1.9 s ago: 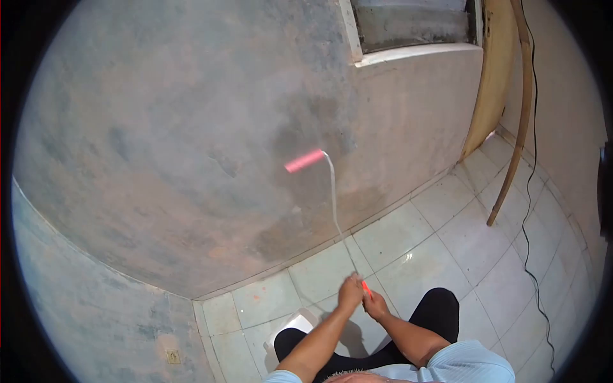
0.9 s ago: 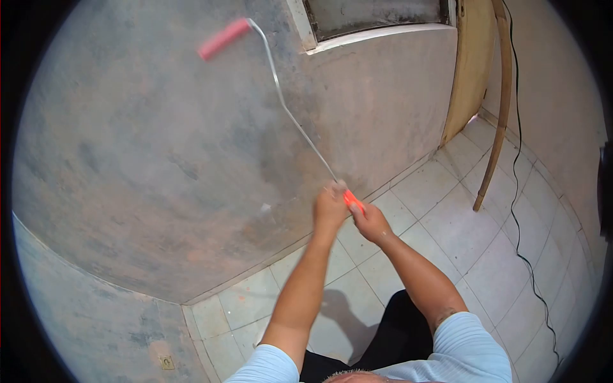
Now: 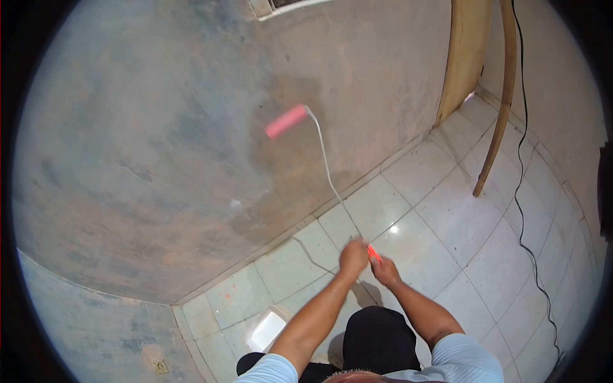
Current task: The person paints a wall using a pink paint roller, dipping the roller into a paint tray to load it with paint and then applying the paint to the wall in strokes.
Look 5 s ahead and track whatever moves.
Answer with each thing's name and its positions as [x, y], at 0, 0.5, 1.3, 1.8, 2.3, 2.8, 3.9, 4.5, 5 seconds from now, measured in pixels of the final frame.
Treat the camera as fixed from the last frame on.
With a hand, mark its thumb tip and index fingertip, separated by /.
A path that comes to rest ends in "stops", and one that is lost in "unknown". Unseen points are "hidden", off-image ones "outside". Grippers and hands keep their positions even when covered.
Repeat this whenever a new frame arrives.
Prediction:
pink paint roller with orange handle: [329, 181] [334, 188] [303, 120] [260, 105] [298, 166] [304, 203] [296, 253] [300, 266] [290, 279]
left hand: [365, 237]/[362, 242] [365, 243]/[361, 248] [360, 203]/[358, 211] [342, 299]/[332, 292] [322, 296]/[314, 293] [306, 295]/[298, 293] [279, 291]/[277, 285] [285, 300]/[283, 292] [278, 302]/[277, 297]
right hand: [371, 255]/[371, 259] [370, 262]/[370, 271] [369, 223]/[370, 231] [344, 213]/[345, 218] [333, 256]/[335, 262] [337, 270]/[340, 277] [328, 304]/[331, 302] [330, 319]/[336, 321] [320, 345]/[328, 353]

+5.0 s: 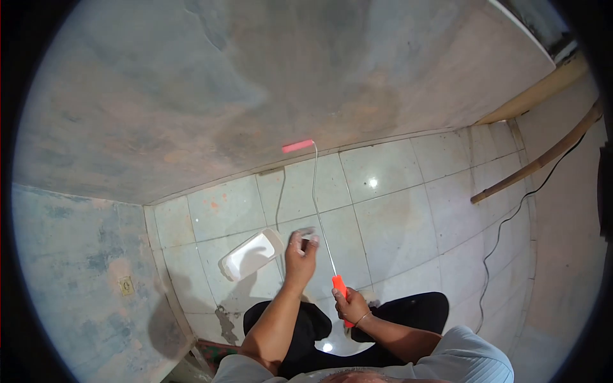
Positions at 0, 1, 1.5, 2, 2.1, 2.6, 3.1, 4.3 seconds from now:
pink paint roller with orange handle: [317, 213] [221, 146] [245, 144] [214, 162] [168, 138] [185, 186] [136, 184] [47, 219]
left hand: [314, 240]/[311, 233] outside/[239, 381] outside/[263, 382] outside outside [222, 382]/[223, 378] [225, 380]/[229, 379] outside
right hand: [334, 290]/[338, 299] [325, 313]/[355, 345] [297, 202]/[311, 226] [239, 187]/[250, 201] [213, 187]/[238, 240] [204, 195]/[210, 205] [142, 200]/[148, 219] unknown

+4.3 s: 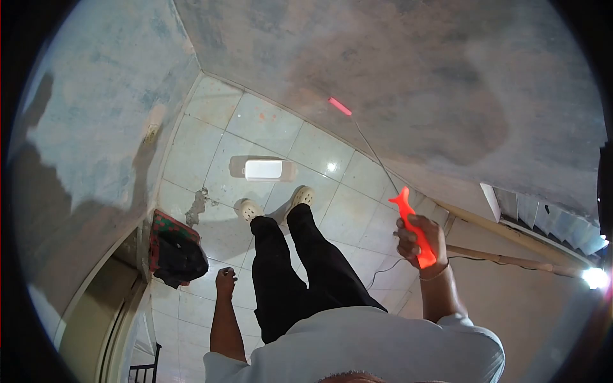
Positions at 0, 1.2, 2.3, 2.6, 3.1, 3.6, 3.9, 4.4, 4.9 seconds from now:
pink paint roller with orange handle: [381, 166] [309, 141] [291, 132] [260, 114] [350, 159] [254, 102] [402, 218] [389, 278] [428, 212]
left hand: [232, 268]/[231, 269] [216, 268]/[216, 268] [224, 267]/[225, 267] [215, 271]/[215, 271] [208, 260]/[209, 258] [201, 297]/[203, 298] [199, 272]/[201, 271] [192, 245]/[195, 250] [187, 257]/[189, 258]
right hand: [407, 212]/[402, 221] [315, 160]/[314, 166] [305, 152]/[306, 160] [267, 126]/[268, 131] [406, 228]/[390, 246] [256, 111]/[257, 117] [434, 300]/[416, 318] [402, 317]/[392, 326] [425, 236]/[420, 239]

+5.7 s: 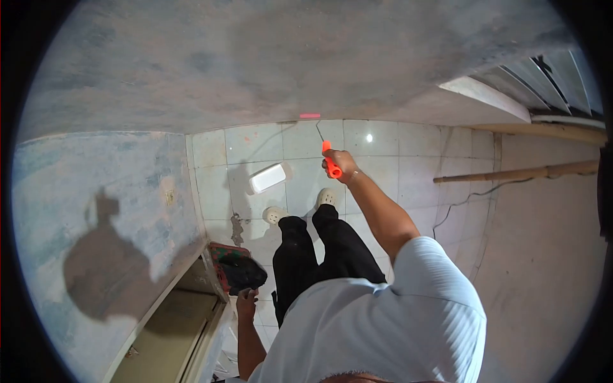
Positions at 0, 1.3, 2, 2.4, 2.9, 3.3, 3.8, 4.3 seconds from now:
pink paint roller with orange handle: [323, 139] [298, 161] [265, 153] [250, 161] [239, 157] [238, 150] [222, 161] [195, 175]
left hand: [252, 292]/[250, 291] [258, 316]/[257, 314] [226, 288]/[227, 287] [220, 288]/[221, 288] [215, 274]/[216, 272] [224, 281]/[226, 281] [225, 278]/[227, 277] [228, 286]/[229, 285]
right hand: [324, 154]/[324, 159] [305, 182]/[305, 187] [275, 171]/[276, 175] [264, 186]/[264, 190] [250, 174]/[251, 177] [247, 161]/[248, 166] [233, 180]/[234, 184] [208, 209]/[209, 214]

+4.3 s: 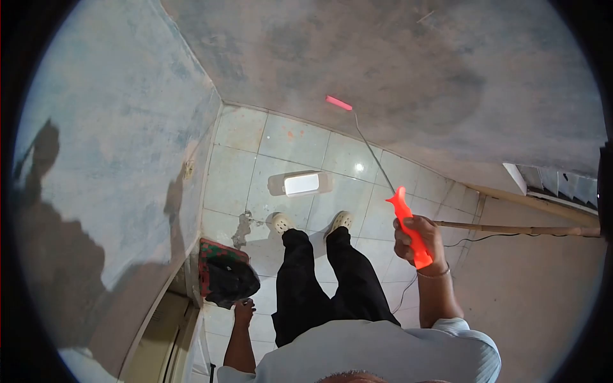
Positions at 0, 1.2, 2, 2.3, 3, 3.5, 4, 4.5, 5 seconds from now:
pink paint roller with orange handle: [380, 167] [280, 135] [400, 280] [389, 274] [389, 249] [403, 247] [409, 264] [384, 258] [376, 273]
left hand: [251, 300]/[250, 299] [247, 292]/[246, 291] [232, 250]/[233, 248] [226, 275]/[229, 275] [274, 336]/[272, 335] [301, 315]/[295, 313] unknown
right hand: [402, 214]/[396, 220] [289, 144]/[291, 150] [430, 342]/[429, 342] [417, 327]/[427, 320] [415, 274]/[422, 276] [408, 261]/[405, 259] [420, 277]/[422, 275] [396, 281]/[395, 274] [387, 288]/[389, 286]

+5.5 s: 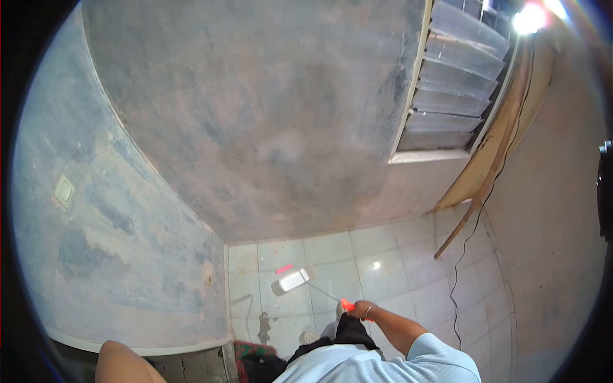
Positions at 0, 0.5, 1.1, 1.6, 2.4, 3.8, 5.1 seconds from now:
pink paint roller with orange handle: [320, 291] [311, 283] [304, 276] [304, 279] [311, 287] [309, 284] [315, 280]

